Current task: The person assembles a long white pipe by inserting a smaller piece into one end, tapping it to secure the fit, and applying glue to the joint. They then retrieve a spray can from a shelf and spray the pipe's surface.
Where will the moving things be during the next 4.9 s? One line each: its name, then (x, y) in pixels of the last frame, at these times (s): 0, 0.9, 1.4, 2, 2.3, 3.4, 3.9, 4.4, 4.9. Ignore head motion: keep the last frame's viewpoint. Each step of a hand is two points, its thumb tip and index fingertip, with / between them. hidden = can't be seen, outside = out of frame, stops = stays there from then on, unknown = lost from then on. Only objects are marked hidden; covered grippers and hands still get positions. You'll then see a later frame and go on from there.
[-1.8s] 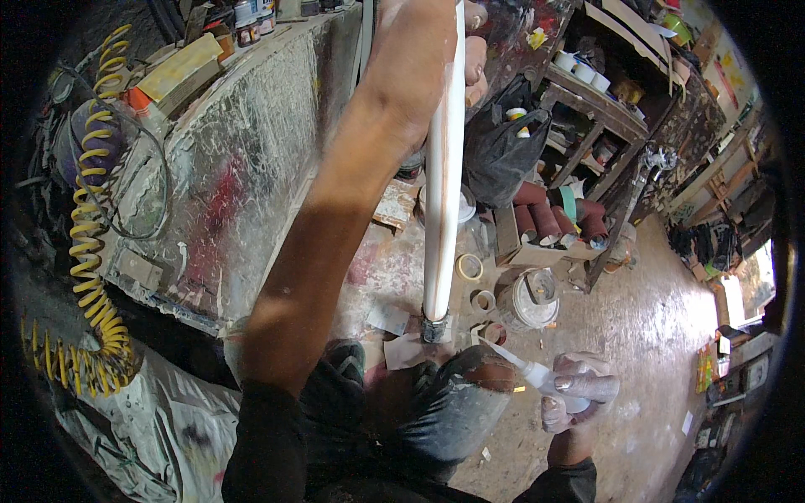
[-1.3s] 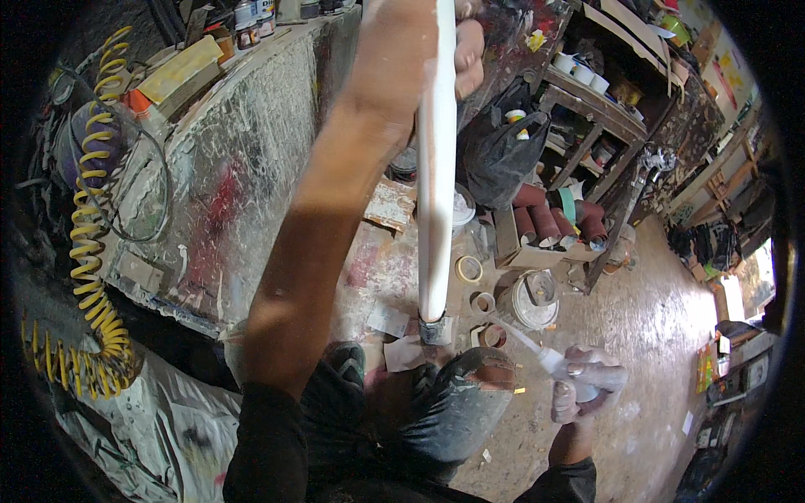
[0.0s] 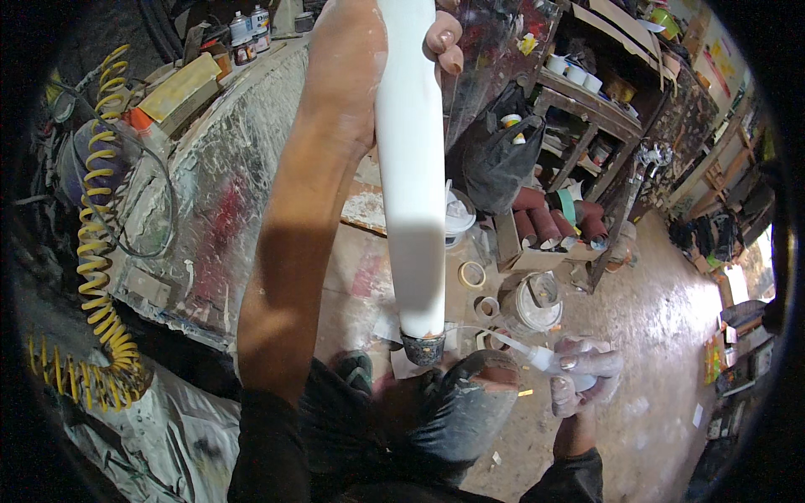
long white curved pipe: (413, 157) (394, 64) (428, 75) (428, 69) (420, 52) (335, 156) (303, 244) (396, 176) hidden
small glue bottle with long nozzle: (561, 368) (570, 279) (556, 291) (551, 299) (546, 299) (489, 274) (500, 313) (491, 301) (491, 301)
left hand: outside outside/(434, 22) outside outside outside (355, 172)/(348, 164) (367, 256)/(361, 253) (381, 62)/(380, 55) unknown
right hand: (546, 381)/(554, 366) (565, 283)/(577, 263) (547, 297)/(553, 281) (535, 307)/(546, 288) (533, 305)/(542, 287) (484, 269)/(488, 272) (499, 311)/(501, 317) (501, 329)/(497, 332) (492, 299)/(500, 282)

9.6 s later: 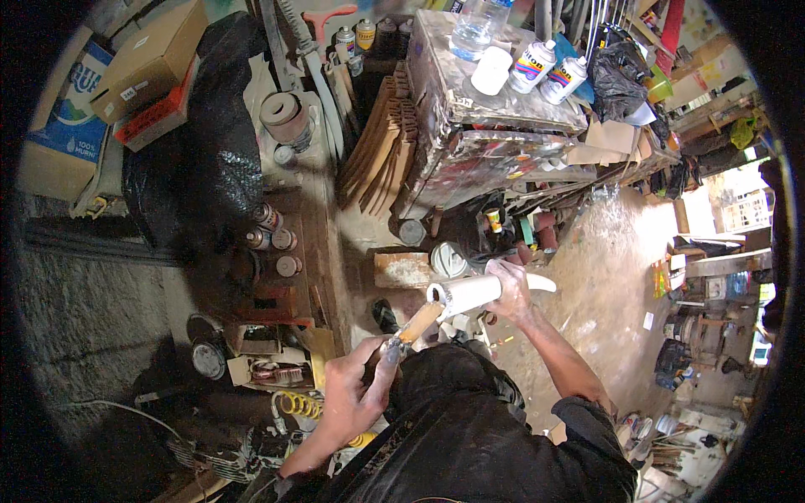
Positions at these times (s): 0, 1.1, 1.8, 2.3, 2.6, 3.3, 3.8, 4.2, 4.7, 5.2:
long white curved pipe: (484, 290) (524, 312) (574, 297) (657, 251) (729, 260) (306, 99) (219, 104) (267, 145) (309, 122) (223, 118)
short wooden insert with wrapped grip: (405, 337) (394, 327) (434, 330) (481, 317) (580, 323) (497, 322) (480, 323) (469, 323) (457, 324) (429, 319)
left hand: (392, 357)/(393, 349) (380, 321)/(379, 311) (437, 346)/(435, 322) (498, 322)/(500, 306) (545, 324)/(554, 237) (579, 221)/(559, 130) (516, 466)/(560, 417) unknown
right hand: (478, 294)/(486, 273) (532, 328)/(535, 289) (594, 303)/(586, 264) (527, 351)/(554, 309) (572, 302)/(574, 298) (469, 315)/(476, 303) (431, 396)/(427, 377) (465, 375)/(456, 369) (441, 320)/(448, 312) (420, 310)/(428, 301)

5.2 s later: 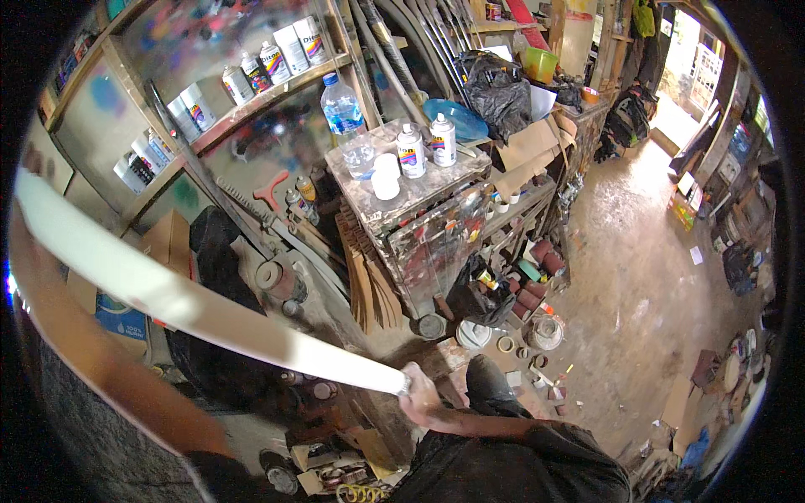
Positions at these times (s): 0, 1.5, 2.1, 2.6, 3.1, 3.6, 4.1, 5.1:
long white curved pipe: (201, 312) (351, 250) (431, 305) (439, 299) (472, 296) (430, 265) (379, 209) (431, 303)
short wooden insert with wrapped grip: (411, 386) hidden (458, 264) (509, 219) (595, 194) (443, 89) (254, 81) hidden
left hand: (36, 158)/(51, 152) (396, 256)/(396, 259) (432, 310)/(410, 307) (432, 313)/(409, 310) (444, 327)/(425, 319) (446, 252)/(417, 236) (415, 231)/(400, 232) (438, 305)/(428, 301)
right hand: (401, 382)/(404, 373) (432, 271)/(421, 225) (453, 254)/(437, 244) (544, 192)/(514, 205) (630, 141)/(576, 115) (474, 304)/(466, 266) (480, 320)/(478, 296) (544, 389)/(540, 386)

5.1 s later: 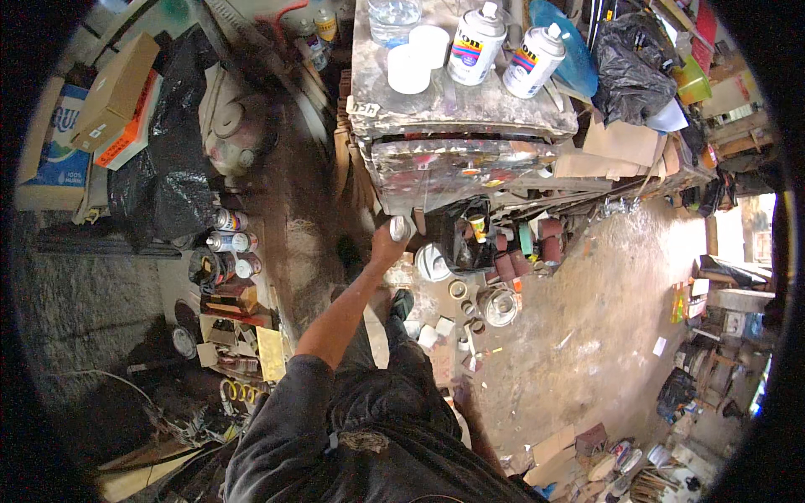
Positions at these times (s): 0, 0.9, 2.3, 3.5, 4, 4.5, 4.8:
long white curved pipe: (400, 230) (403, 203) hidden hidden hidden hidden hidden
left hand: (406, 237)/(398, 225) (410, 212)/(396, 209) (160, 11)/outside unknown
right hand: (455, 385)/(454, 379) (464, 408)/(467, 399) outside outside outside outside unknown

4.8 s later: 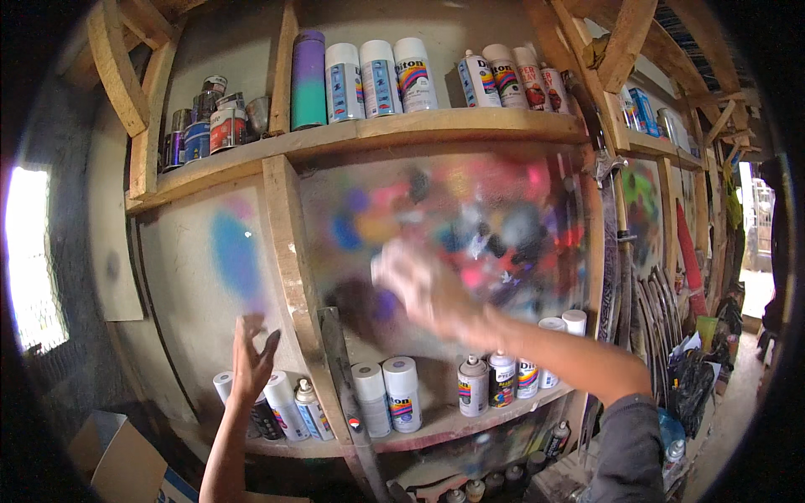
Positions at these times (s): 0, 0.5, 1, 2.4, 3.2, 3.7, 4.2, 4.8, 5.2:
white capped Diton spray can: (415, 77) (415, 77) (422, 70) (443, 63) hidden hidden hidden hidden hidden
white capped Diton spray can: (380, 79) (380, 79) (380, 79) (501, 208) (282, 417) outside outside outside outside
left hand: (275, 334)/(263, 316) (308, 307)/(281, 277) (308, 314)/(280, 279) (354, 303)/(291, 261) (351, 445)/(318, 415) outside/(421, 497) outside outside outside
right hand: (397, 289)/(385, 270) (484, 91)/(489, 77) (416, 101)/(444, 68) (549, 275)/(465, 250) (380, 494)/(392, 467) outside (527, 440)/(511, 448) (524, 361)/(541, 342) (532, 389)/(548, 351)

